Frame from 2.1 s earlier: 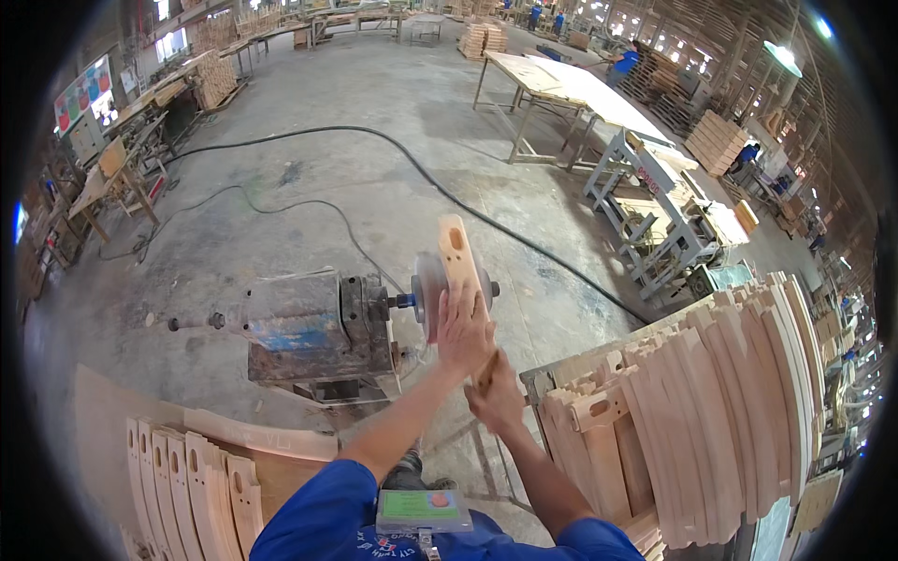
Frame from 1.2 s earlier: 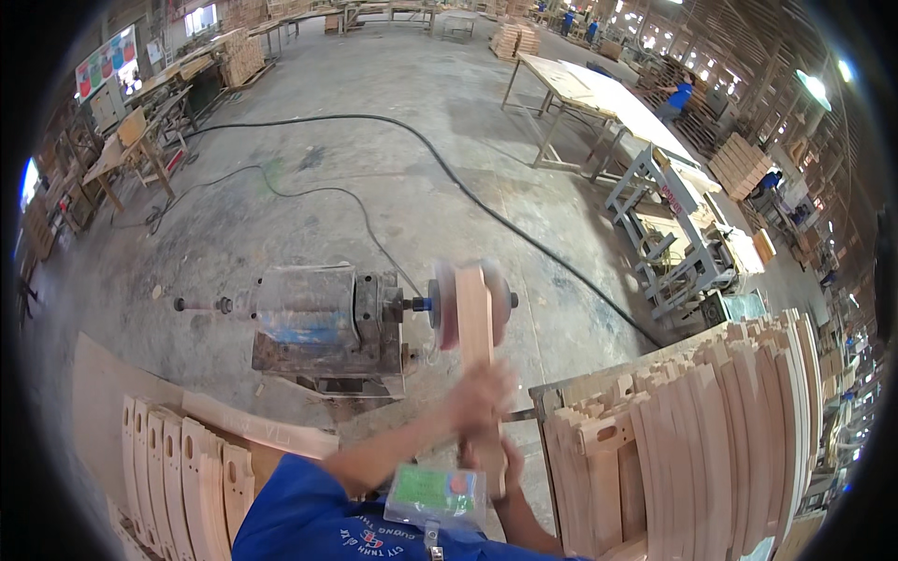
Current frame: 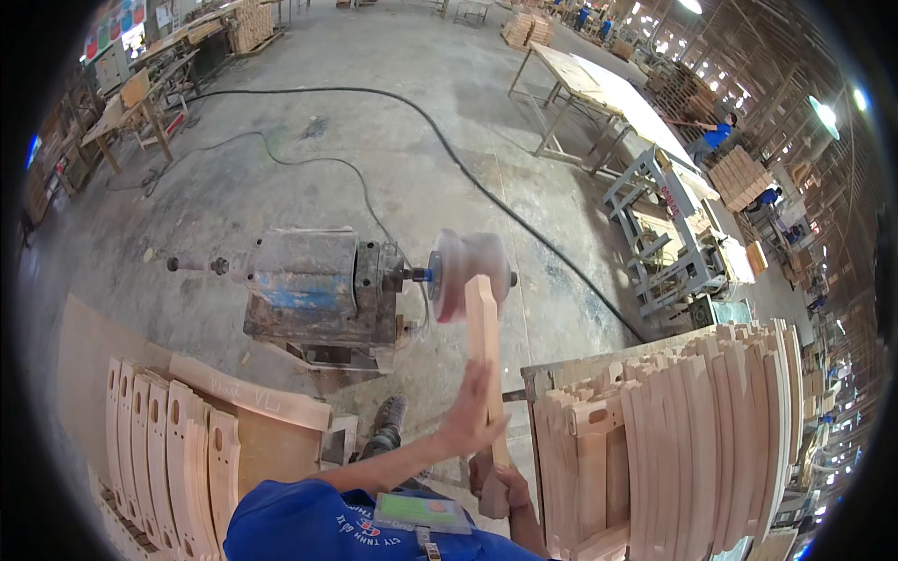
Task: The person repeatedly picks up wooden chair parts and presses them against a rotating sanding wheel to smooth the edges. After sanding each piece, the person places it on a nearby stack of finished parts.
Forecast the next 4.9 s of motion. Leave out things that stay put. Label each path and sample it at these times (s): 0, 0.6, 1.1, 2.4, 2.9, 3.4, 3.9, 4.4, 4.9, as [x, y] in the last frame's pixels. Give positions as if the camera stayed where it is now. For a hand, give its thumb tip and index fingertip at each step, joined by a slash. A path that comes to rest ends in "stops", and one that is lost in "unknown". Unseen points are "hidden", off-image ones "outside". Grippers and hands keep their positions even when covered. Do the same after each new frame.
curved wooden chair slat with slots: [487, 390] [495, 345] [493, 355] [491, 282] [487, 287] [494, 316] [492, 334] [493, 367] [492, 365]
left hand: [505, 401]/[491, 357] [513, 345]/[517, 325] [507, 346]/[517, 330] [511, 303]/[508, 270] [503, 321]/[502, 289] [521, 356]/[520, 325] [510, 367]/[510, 330] [497, 365]/[496, 343] [504, 351]/[516, 331]
right hand: [498, 463]/[480, 444] [483, 442]/[507, 405] [479, 447]/[494, 412] [497, 342]/[474, 332] [487, 382]/[494, 346] [476, 417]/[487, 381] [476, 434]/[478, 405] [477, 465]/[505, 430] [482, 448]/[500, 404]

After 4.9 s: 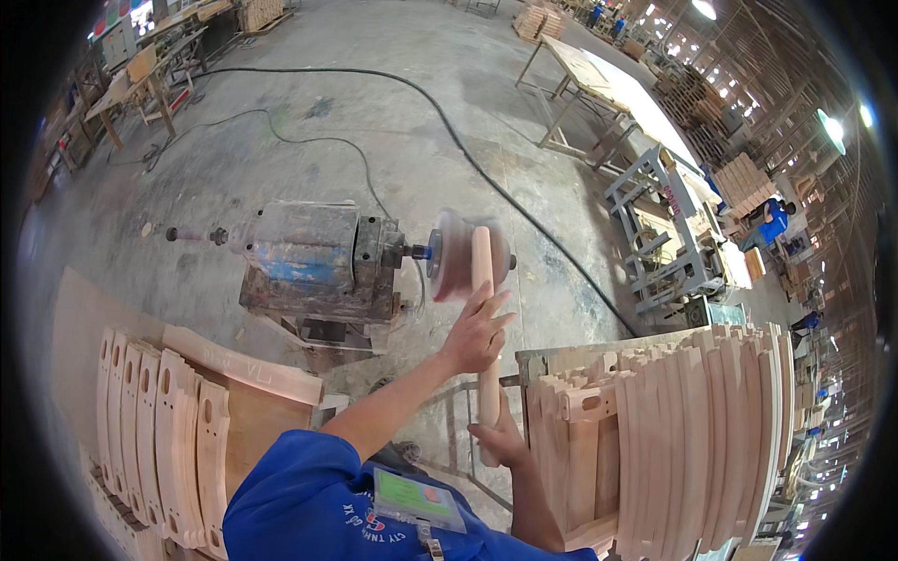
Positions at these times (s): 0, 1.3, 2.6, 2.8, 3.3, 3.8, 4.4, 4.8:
curved wooden chair slat with slots: [487, 344] [267, 385] hidden hidden [204, 422] stops
curved wooden chair slat with slots: [631, 466] hidden [667, 449] [592, 410] [491, 287] [472, 339] [476, 328] [473, 317]
left hand: [499, 330]/[512, 311] [294, 392]/[241, 369] [508, 427]/[517, 405] [575, 422]/[574, 394] [506, 297]/[497, 260] [480, 386]/[486, 352] [494, 365]/[509, 340] [468, 372]/[477, 340]
right hand: [473, 428]/[492, 385] [357, 482]/[336, 436] [663, 485]/[690, 475] [579, 473]/[598, 450] [466, 379]/[512, 345] [460, 427]/[494, 397] [480, 390]/[475, 367] [455, 400]/[483, 367]

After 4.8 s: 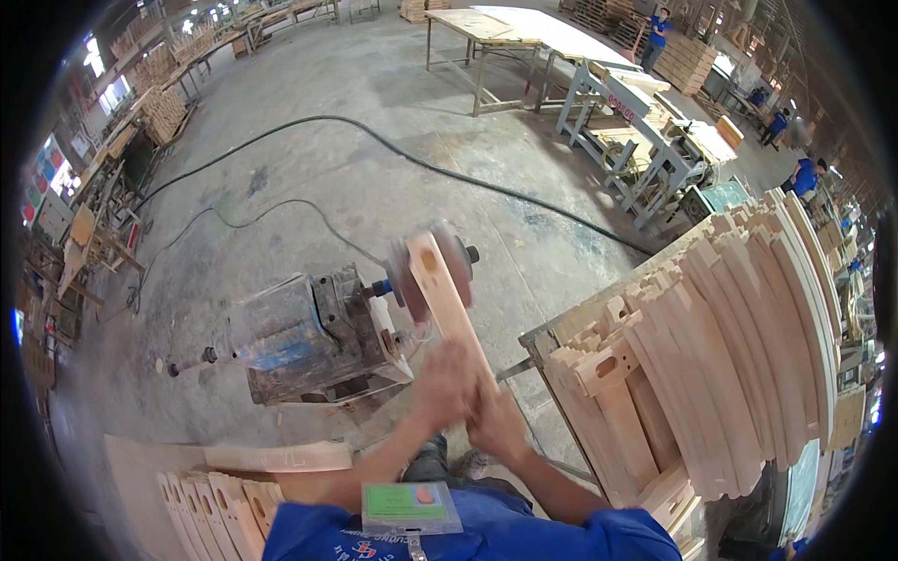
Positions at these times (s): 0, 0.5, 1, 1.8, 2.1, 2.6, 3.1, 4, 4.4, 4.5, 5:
curved wooden chair slat with slots: [455, 325] [445, 330] [461, 351] [458, 343] [440, 357] [414, 383] [427, 289] [461, 335] [433, 290] [446, 341] [444, 304]
left hand: [469, 383]/[464, 350] [470, 332]/[459, 292] [445, 329]/[453, 324] [470, 325]/[476, 310] [447, 328]/[421, 301] [431, 392]/[455, 378] [466, 284]/[461, 254] [490, 382]/[479, 345] [474, 294]/[460, 260] [487, 355]/[477, 316] [463, 325]/[441, 293]
right hand: [471, 414]/[483, 371] [470, 368]/[438, 383] [488, 441]/[477, 414] [480, 442]/[490, 391] [474, 457]/[471, 417] [515, 435]/[514, 402] [463, 346]/[441, 335] [515, 428]/[501, 389] [470, 359]/[440, 344] [493, 418]/[465, 398] [489, 379]/[483, 331]

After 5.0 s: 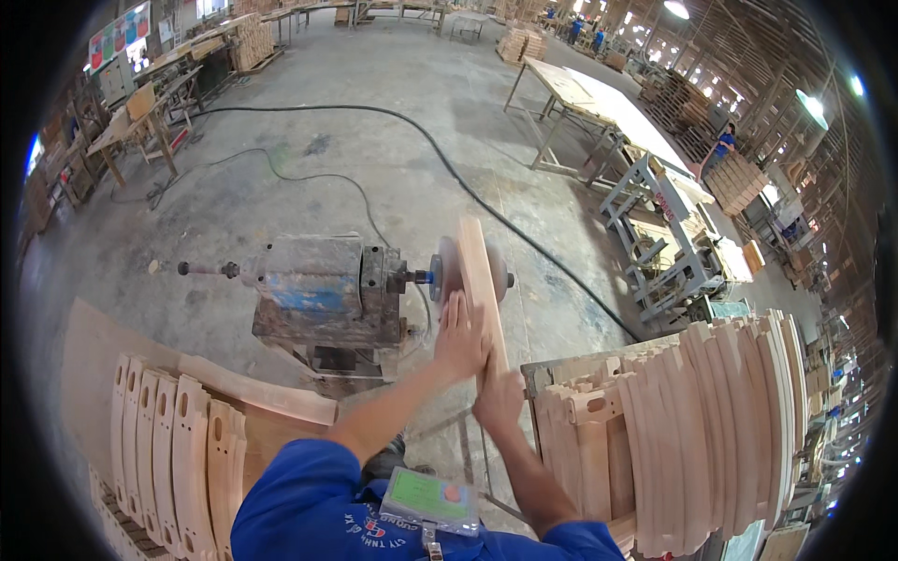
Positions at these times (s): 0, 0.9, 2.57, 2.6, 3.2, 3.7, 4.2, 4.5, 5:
curved wooden chair slat with slots: [484, 309] [474, 359] [210, 432] stops
curved wooden chair slat with slots: [643, 466] [643, 466] [643, 466] [643, 466] [643, 466] [666, 439] [517, 363] [492, 295] [478, 364]
left hand: [486, 336]/[479, 302] [498, 341]/[510, 323] [269, 468]/[246, 449] [287, 461]/[265, 443] [528, 472]/[539, 455] [536, 458]/[545, 438] [526, 341]/[517, 339] [510, 326]/[504, 290] [488, 425]/[497, 397]
right hand: [487, 393]/[499, 349] [474, 433]/[487, 401] [466, 487]/[463, 456] [468, 490]/[467, 458] [574, 507]/[611, 486] [664, 481]/[699, 456] [502, 462]/[545, 424] [477, 373]/[518, 342] [468, 440]/[496, 410]

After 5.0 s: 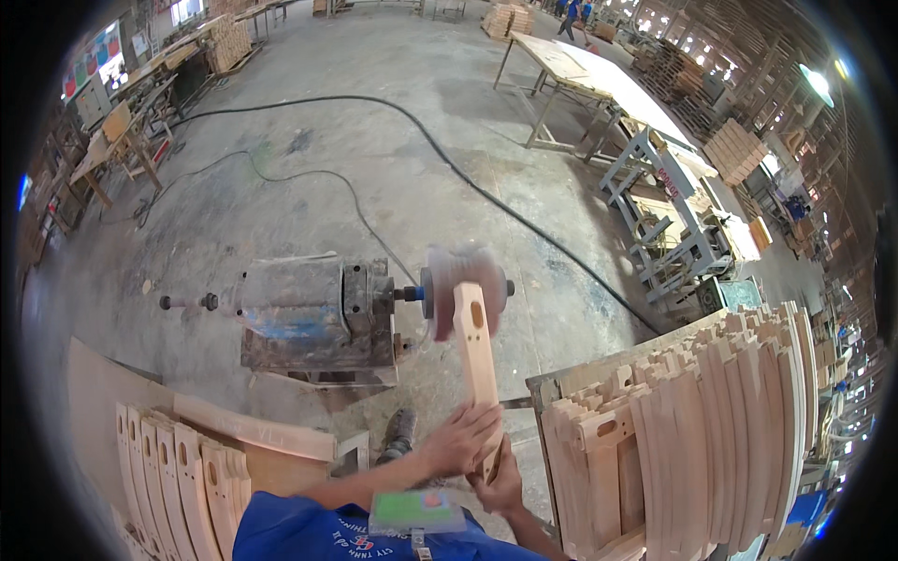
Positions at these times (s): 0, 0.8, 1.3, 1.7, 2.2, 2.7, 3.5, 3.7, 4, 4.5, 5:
curved wooden chair slat with slots: [480, 379] [472, 279] [479, 313] [482, 393] [496, 355] [493, 376] [463, 359] [460, 372] [459, 350] [472, 331] [475, 319]
left hand: [492, 449]/[501, 418] [484, 328]/[484, 297] [515, 327]/[509, 296] [493, 409]/[474, 376] [506, 357]/[501, 336] [509, 364]/[514, 357] [483, 367]/[473, 349] [466, 398]/[469, 375] [477, 401]/[503, 387] [492, 388]/[492, 352] [515, 345]/[510, 322]
right hand: [473, 463]/[501, 430] [472, 367]/[502, 325] [502, 358]/[467, 361] [488, 487]/[497, 454] [501, 450]/[517, 419] [486, 470]/[498, 433] [478, 468]/[484, 434] [546, 429]/[579, 384] [500, 468]/[519, 410] [466, 415]/[492, 387] [509, 366]/[471, 370]

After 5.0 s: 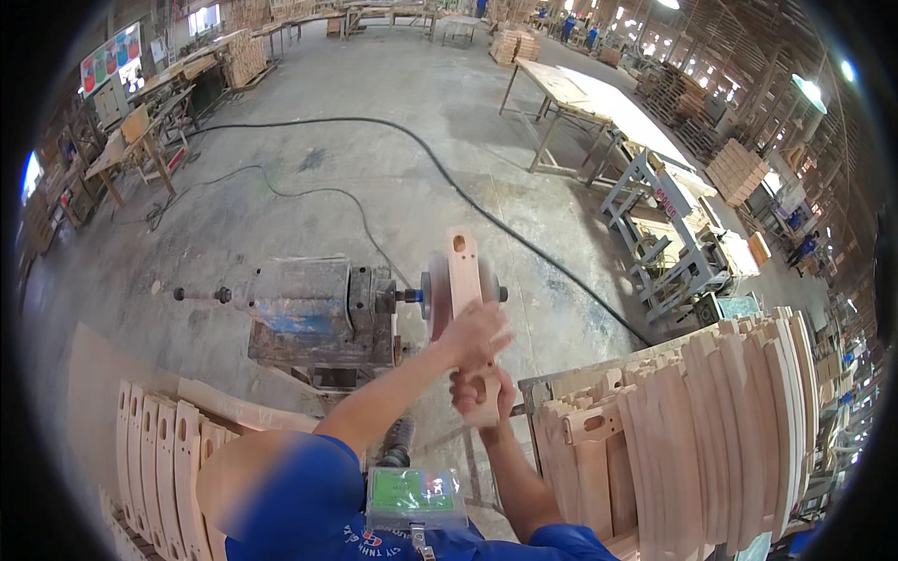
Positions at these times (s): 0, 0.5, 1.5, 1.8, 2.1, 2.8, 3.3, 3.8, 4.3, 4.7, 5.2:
curved wooden chair slat with slots: [473, 325] [467, 292] [466, 387] [479, 377] [483, 376] [482, 379] [485, 363] [380, 376] [245, 450] [211, 511] hidden
left hand: [508, 348]/[505, 327] [478, 332]/[478, 301] [477, 371]/[476, 370] [485, 339]/[463, 321] [505, 357]/[509, 346] [504, 360]/[506, 351] [496, 362]/[496, 344] [374, 364]/[389, 360] [265, 453]/[221, 435] [225, 505]/[197, 487] [360, 439]/[355, 419]
right hand: [502, 367]/[465, 369] [458, 371]/[493, 329] [471, 479]/[499, 441] [484, 461]/[472, 430] [478, 461]/[491, 423] [475, 462]/[489, 427] [466, 456]/[491, 416] [423, 476]/[443, 424] [387, 514]/[367, 482] [444, 487]/[439, 457] [612, 484]/[640, 454]

